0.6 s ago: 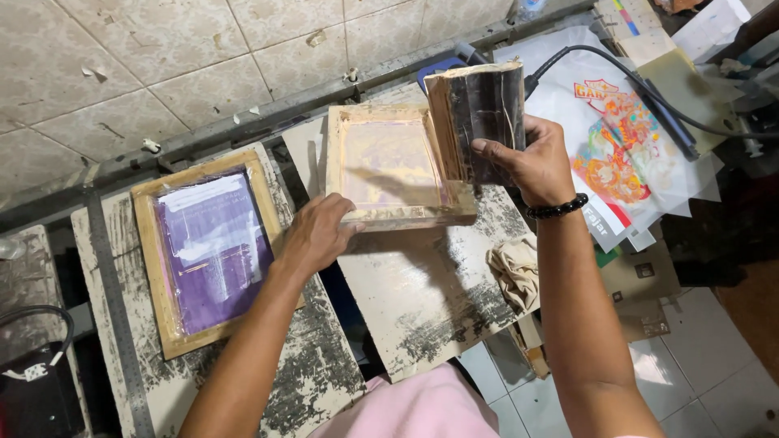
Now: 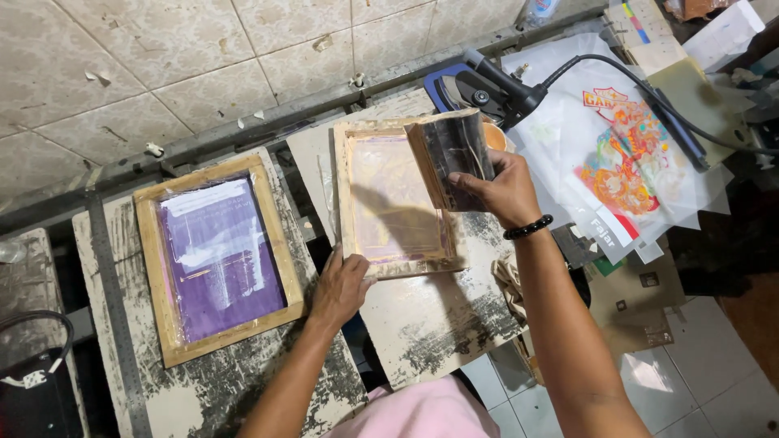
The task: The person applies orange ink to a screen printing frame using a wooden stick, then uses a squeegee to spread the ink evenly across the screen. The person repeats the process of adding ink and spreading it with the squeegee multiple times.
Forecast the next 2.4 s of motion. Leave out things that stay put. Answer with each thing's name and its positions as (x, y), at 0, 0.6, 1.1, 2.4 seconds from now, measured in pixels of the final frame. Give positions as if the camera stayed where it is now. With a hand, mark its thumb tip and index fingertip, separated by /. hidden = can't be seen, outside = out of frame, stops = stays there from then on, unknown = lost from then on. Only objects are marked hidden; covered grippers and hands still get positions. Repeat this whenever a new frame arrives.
dark-handled squeegee: (452, 161) (392, 169) (390, 191) (386, 177)
left hand: (374, 281)/(366, 270) (373, 229)/(351, 208) (369, 227)/(351, 205) (361, 228)/(350, 205)
right hand: (451, 178)/(463, 173) (405, 172)/(402, 168) (409, 194)/(405, 188) (399, 177)/(400, 175)

